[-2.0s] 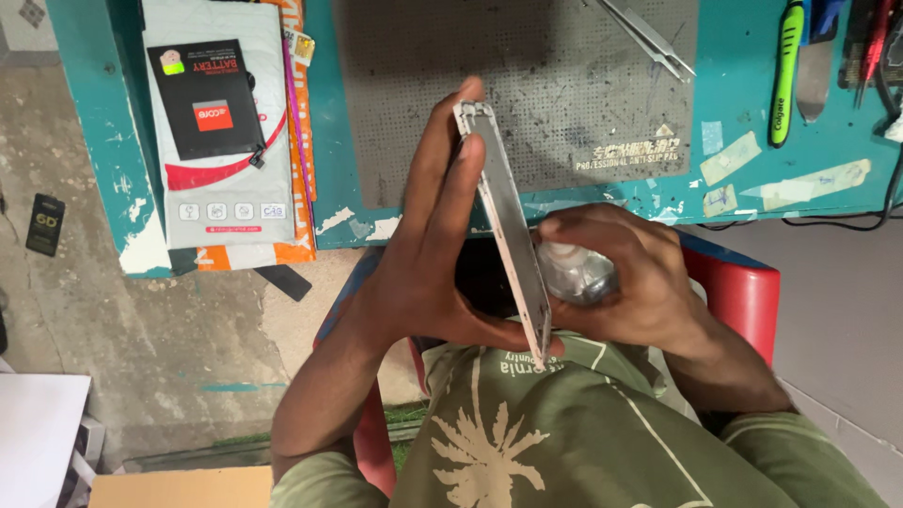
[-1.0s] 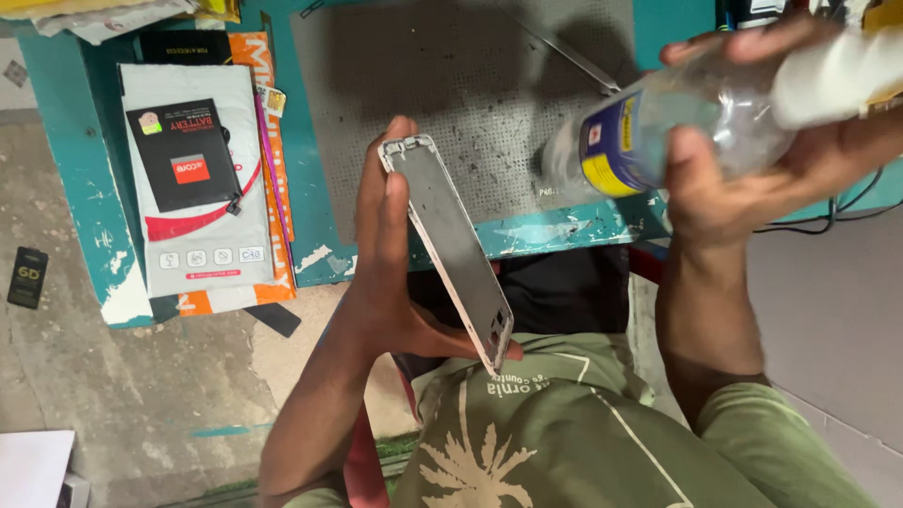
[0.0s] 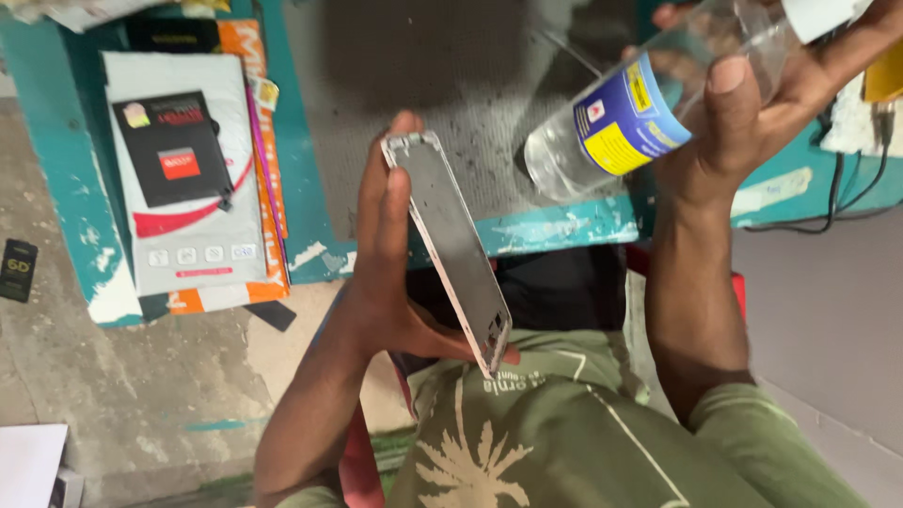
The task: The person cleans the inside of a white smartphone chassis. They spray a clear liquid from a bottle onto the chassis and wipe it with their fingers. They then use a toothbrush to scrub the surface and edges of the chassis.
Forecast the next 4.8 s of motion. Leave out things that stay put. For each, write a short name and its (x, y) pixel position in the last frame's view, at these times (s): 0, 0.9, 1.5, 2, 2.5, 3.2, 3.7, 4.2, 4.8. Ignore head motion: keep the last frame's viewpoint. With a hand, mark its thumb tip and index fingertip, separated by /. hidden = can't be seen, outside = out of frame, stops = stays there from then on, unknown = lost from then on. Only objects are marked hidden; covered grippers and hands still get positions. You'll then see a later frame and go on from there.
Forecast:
white smartphone chassis: (450, 250) (446, 249) (452, 261) (453, 267) (457, 269) (450, 265) (448, 228) (464, 199) (477, 185)
clear spray bottle: (660, 102) (632, 139) (549, 288) (542, 269) (540, 257) (574, 240) (630, 85) outside outside
green and black toothbrush: (733, 59) (733, 59) (733, 59) (733, 59) (733, 59) (733, 59) (733, 59) (733, 59) (754, 86)
left hand: (511, 361)/(398, 172) (511, 361)/(389, 172) (510, 376)/(387, 173) (507, 389)/(388, 178) (495, 403)/(398, 172) (485, 380)/(393, 177) (501, 327)/(393, 137) (512, 317)/(414, 110) (515, 302)/(438, 102)
right hand: (717, 74)/outside (606, 150)/(847, 54) (506, 314)/(515, 243) (505, 300)/(513, 217) (505, 288)/(512, 196) (539, 271)/(575, 162) unknown

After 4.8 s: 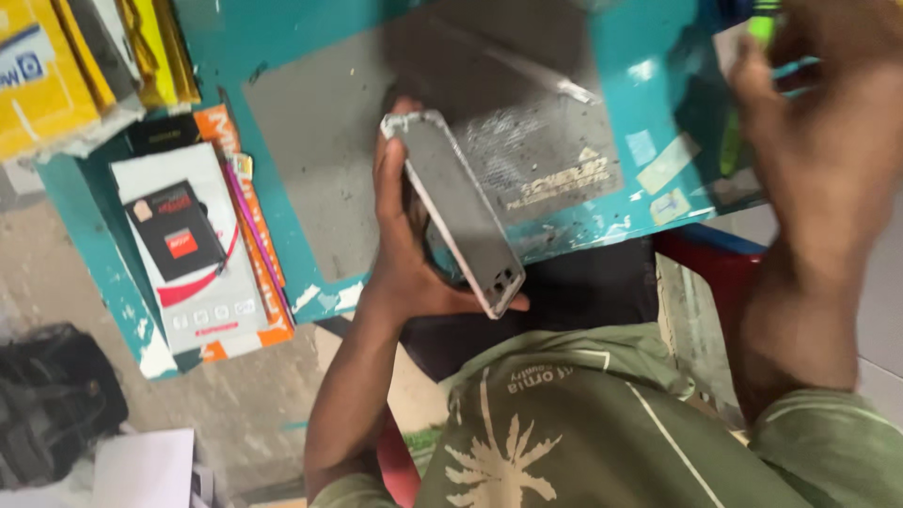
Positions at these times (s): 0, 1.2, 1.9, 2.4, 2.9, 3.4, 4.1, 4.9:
white smartphone chassis: (454, 212) (478, 242) (473, 238) (471, 248) (453, 259) (452, 286) (383, 274) (419, 257)
green and black toothbrush: (755, 49) (550, 263) (517, 219) (526, 237) (566, 303) (539, 235) (503, 232) (527, 267)
left hand: (518, 314)/(392, 149) (533, 330)/(425, 194) (535, 331)/(430, 195) (536, 337)/(418, 214) (520, 338)/(383, 219) (406, 263)/(391, 184) (316, 193)/(381, 155) (361, 170)/(426, 137)
right hand: (752, 69)/(766, 43) (550, 289)/(526, 239) (528, 267)/(505, 204) (545, 276)/(514, 219) (565, 321)/(539, 285) (532, 256)/(509, 213) (486, 241)/(476, 205) (536, 306)/(503, 291)

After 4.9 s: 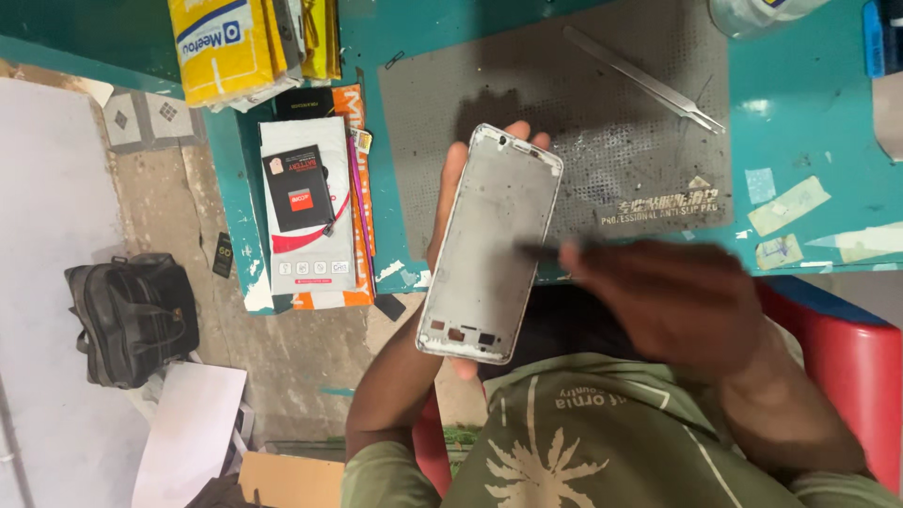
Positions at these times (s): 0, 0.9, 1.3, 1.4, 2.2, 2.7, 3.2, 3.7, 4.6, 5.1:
white smartphone chassis: (491, 244) (504, 240) (499, 235) (495, 240) (488, 228) (478, 209) (483, 218) (509, 236) (493, 232) (508, 233)
green and black toothbrush: (600, 265) (541, 271) (583, 195) (551, 269) (580, 230) (516, 309) (498, 326) (559, 238) (626, 212) (563, 256)
left hand: (453, 154)/(519, 132) (473, 218)/(492, 134) (489, 252)/(489, 127) (472, 323)/(481, 127) (475, 264)/(471, 125) (450, 313)/(472, 114) (460, 174)/(456, 106) (477, 173)/(515, 123) (457, 154)/(512, 121) (473, 155)/(537, 122)
right hand: (600, 308)/(571, 285) (553, 282)/(488, 251) (572, 247)/(508, 211) (568, 275)/(504, 243) (565, 287)/(526, 263) (535, 335)/(493, 317) (533, 337)/(481, 318) (551, 234)/(503, 203) (602, 239)/(584, 225) (563, 270)/(522, 240)

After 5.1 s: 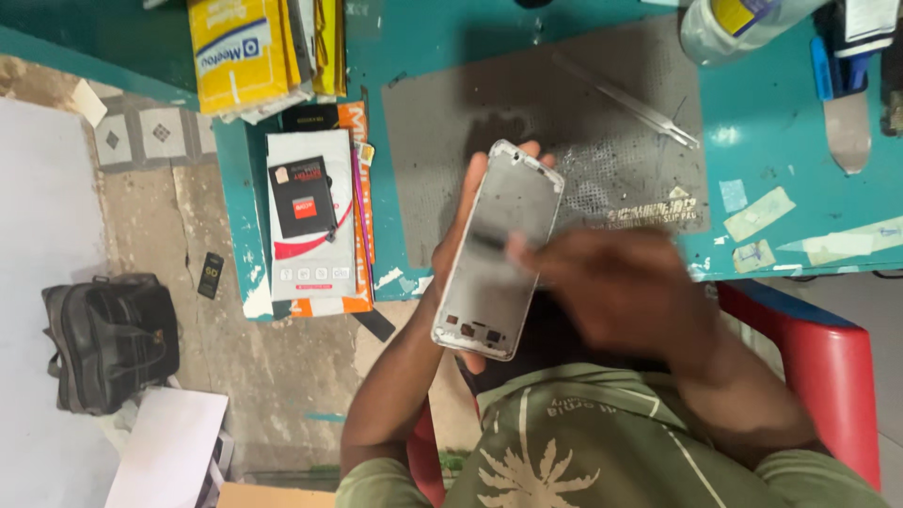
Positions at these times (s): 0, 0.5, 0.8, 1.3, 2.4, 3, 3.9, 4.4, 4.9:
green and black toothbrush: (553, 262) (537, 319) (533, 322) (602, 214) (599, 214) (559, 302) (582, 345) (590, 271) (611, 212)
left hand: (467, 176)/(525, 149) (488, 256)/(496, 154) (477, 207)/(490, 142) (475, 263)/(471, 152) (455, 199)/(492, 153) (472, 299)/(515, 150) (497, 338)/(492, 135) (465, 215)/(473, 144) (469, 255)/(483, 157)
right hand: (553, 277)/(517, 246) (547, 281)/(500, 263) (556, 311)/(517, 293) (577, 245)/(553, 229) (581, 213)/(561, 193) (555, 301)/(522, 285) (573, 339)/(550, 328) (572, 261)/(552, 252) (593, 216)/(578, 198)

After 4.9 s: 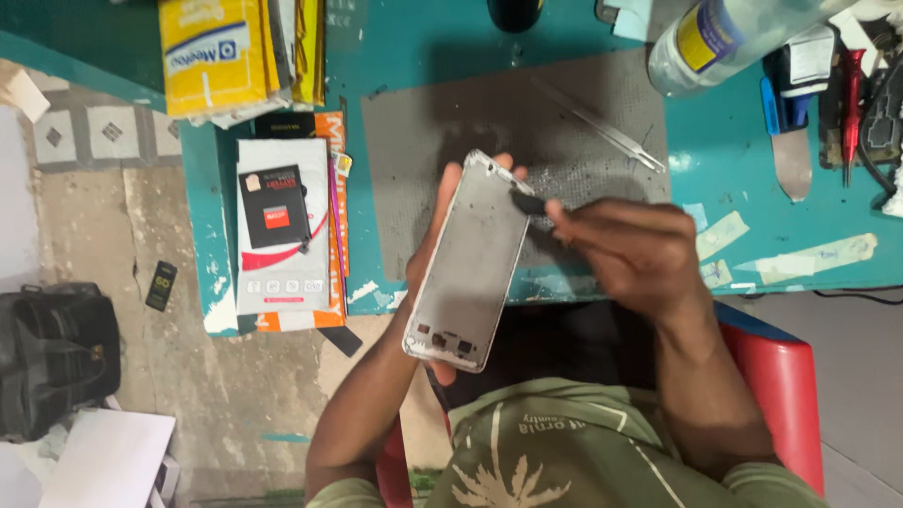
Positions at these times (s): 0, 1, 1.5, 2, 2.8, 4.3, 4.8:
white smartphone chassis: (470, 261) (491, 270) (485, 262) (490, 259) (464, 277) (471, 267) (447, 270)
green and black toothbrush: (584, 224) (533, 302) (544, 235) (537, 359) (591, 227) (625, 248) (618, 123)
metal tweezers: (601, 126) (601, 126) (601, 126) (601, 126) (601, 126) (601, 126) (590, 102)
left hand: (446, 263)/(461, 167) (481, 262)/(491, 164) (470, 207)/(506, 167) (472, 217)/(496, 162) (447, 220)/(478, 177) (419, 365)/(464, 173) (451, 189)/(514, 187)
right hand: (566, 228)/(553, 210) (531, 278)/(495, 252) (530, 244)/(495, 228) (543, 362)/(512, 351) (590, 224)/(566, 201) (624, 247)/(597, 217) (626, 159)/(611, 110)

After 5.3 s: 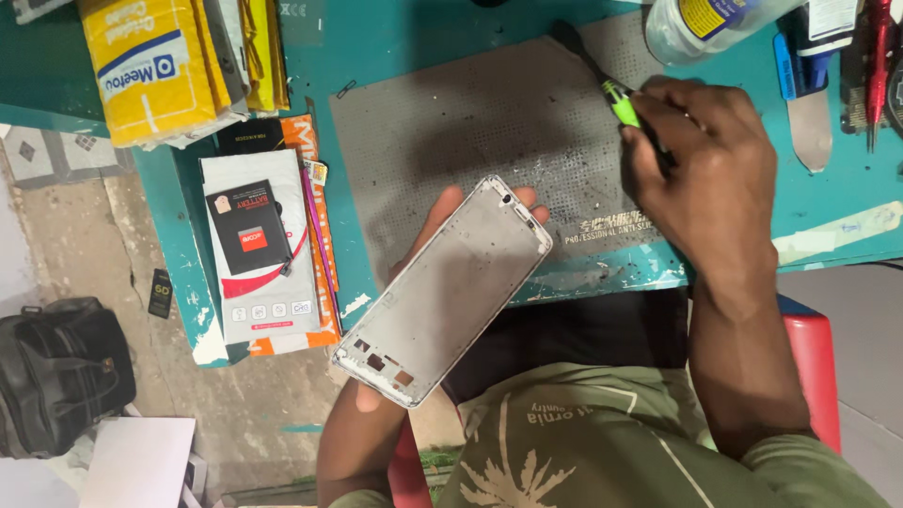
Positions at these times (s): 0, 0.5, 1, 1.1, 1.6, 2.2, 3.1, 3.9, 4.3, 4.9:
white smartphone chassis: (444, 291) (446, 295) (446, 297) (445, 298) (444, 298) (442, 305) (458, 284) (478, 272) (459, 286) (477, 262)
green and black toothbrush: (621, 106) (657, 105) (657, 106) (656, 108) (658, 107) (659, 110) (660, 102) (666, 112) stops
metal tweezers: (590, 68) (626, 67) stops
left hand: (438, 204)/(511, 196) (443, 204)/(518, 200) (448, 207)/(522, 206) (446, 208)/(519, 207) (447, 206)/(525, 207) (452, 210)/(525, 212) (481, 189)/(547, 210) (463, 206)/(524, 196) (396, 241)/(508, 196) (480, 186)/(548, 219)
right hand: (639, 137)/(643, 106) (674, 149)/(679, 113) (670, 148)/(677, 112) (670, 148)/(677, 112) (664, 144)/(677, 112) (668, 147)/(679, 115) (681, 158)/(682, 116) (671, 141)/(680, 108) (674, 141)/(683, 112) (677, 141)/(682, 115)

